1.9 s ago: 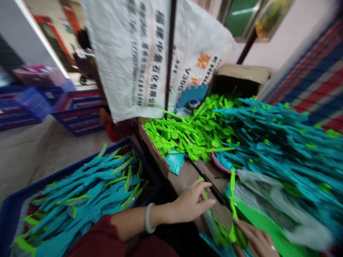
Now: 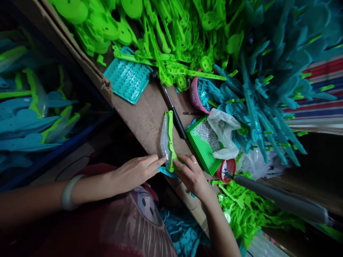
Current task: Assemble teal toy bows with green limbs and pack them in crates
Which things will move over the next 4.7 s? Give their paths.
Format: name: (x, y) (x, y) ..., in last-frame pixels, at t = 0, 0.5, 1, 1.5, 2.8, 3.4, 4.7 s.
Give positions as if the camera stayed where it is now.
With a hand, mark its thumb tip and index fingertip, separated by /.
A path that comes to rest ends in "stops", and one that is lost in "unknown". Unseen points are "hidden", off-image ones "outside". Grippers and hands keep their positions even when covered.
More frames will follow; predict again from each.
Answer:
green limb cover: (171, 141) (165, 135) (167, 144) (167, 139) (176, 155) stops
gray electric screwdriver: (279, 201) (279, 201) (279, 201) (279, 201) (277, 191) (269, 145) (282, 159)
left hand: (156, 168)/(166, 159) (162, 170)/(171, 162) (150, 164)/(163, 148) (164, 173)/(172, 163) (201, 160)/(205, 153) (234, 154)/(229, 143) (200, 142)/(200, 133)
right hand: (178, 171)/(172, 161) (176, 176)/(169, 168) (175, 175)/(166, 167) (178, 172)/(172, 166) (261, 190)/(264, 183) (246, 149)/(256, 134) (257, 153)/(258, 143)

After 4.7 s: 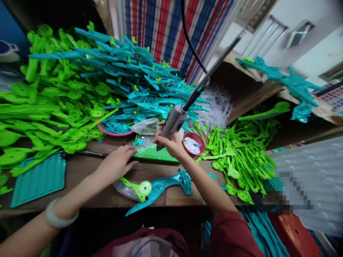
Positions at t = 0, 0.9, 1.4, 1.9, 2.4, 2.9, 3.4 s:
gray electric screwdriver: (171, 124) (154, 131) (131, 147) (148, 137) (152, 129) (154, 131) (155, 132)
left hand: (139, 158)/(139, 151) (148, 210)/(156, 200) (152, 206)/(157, 198) (150, 207)/(158, 196) (150, 207)/(157, 195) (148, 207)/(157, 196) (147, 208)/(156, 196)
right hand: (154, 137)/(155, 128) (140, 136)/(145, 130) (106, 160)/(110, 151) (122, 148)/(127, 139) (135, 136)/(141, 132) stops

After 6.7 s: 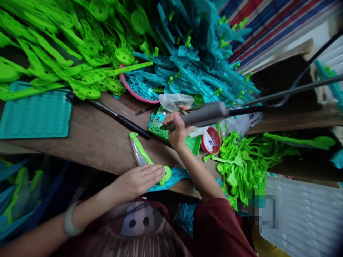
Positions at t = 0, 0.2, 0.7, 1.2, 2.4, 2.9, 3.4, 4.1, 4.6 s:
teal toy bow body: (182, 176) (182, 176) (182, 176) (182, 176) (181, 189) (185, 188) (190, 188) stops
green limb cover: (147, 158) (147, 158) (147, 158) (147, 158) (106, 144) (101, 136) (96, 130) stops
gray electric screwdriver: (201, 116) (255, 187) (203, 211) (238, 196) (257, 137) stops
green limb half with round hub: hidden hidden hidden hidden hidden hidden hidden (236, 172) (191, 159)
left hand: (152, 180)/(164, 175) (153, 178)/(165, 175) (154, 180)/(163, 176) (147, 180)/(158, 176) (154, 183)/(173, 177) unknown
right hand: (182, 114)/(181, 108) (205, 173)/(208, 156) (166, 200)/(169, 185) (205, 198)/(200, 177) (219, 199)/(212, 186) outside outside/(182, 253) (241, 178)/(234, 167) (220, 179)/(215, 169)

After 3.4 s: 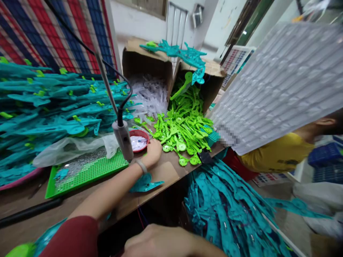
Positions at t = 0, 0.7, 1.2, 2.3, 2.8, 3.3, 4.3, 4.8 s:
green limb half with round hub: hidden (155, 150) (71, 195) outside outside outside (85, 226) (100, 224)
left hand: (166, 147)/(163, 144) (141, 160)/(147, 160) (98, 186)/(108, 182) outside outside outside (89, 231)/(104, 220) (103, 229)/(99, 251)
right hand: outside (159, 151)/(152, 148) (120, 178)/(116, 173) (98, 248)/(103, 249) outside outside (120, 218)/(127, 221) (101, 237)/(78, 246)

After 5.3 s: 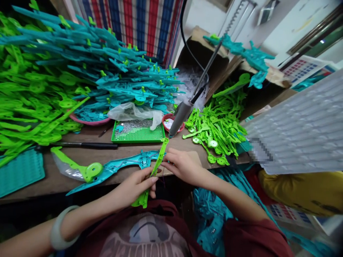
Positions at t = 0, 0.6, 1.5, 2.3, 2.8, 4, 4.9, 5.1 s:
green limb half with round hub: (155, 171) (153, 171) (162, 171) (167, 172) (171, 170) (182, 154) (181, 160) (181, 160)
left hand: (162, 178)/(160, 179) (161, 172)/(160, 179) (161, 175)/(158, 186) (163, 177)/(162, 187) (168, 175)/(165, 185) (171, 161)/(170, 161) (173, 168)/(172, 169) (174, 169)/(172, 171)
right hand: (161, 164)/(162, 166) (163, 160)/(160, 163) (164, 168)/(162, 169) (169, 171)/(164, 170) (171, 169)/(171, 166) (191, 140)/(195, 142) (183, 162)/(183, 164) (181, 160)/(182, 163)

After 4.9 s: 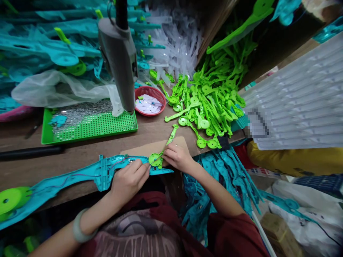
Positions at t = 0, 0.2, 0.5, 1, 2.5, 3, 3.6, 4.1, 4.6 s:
translucent plastic blade insert: hidden hidden hidden hidden hidden (193, 82) (202, 142) (178, 147) (176, 147)
left hand: (148, 168)/(148, 167) (150, 168)/(149, 169) (147, 161)/(145, 164) (143, 160)/(144, 163) unknown
right hand: (162, 156)/(164, 158) (160, 153)/(163, 155) (161, 151)/(160, 153) (157, 161)/(154, 159) unknown

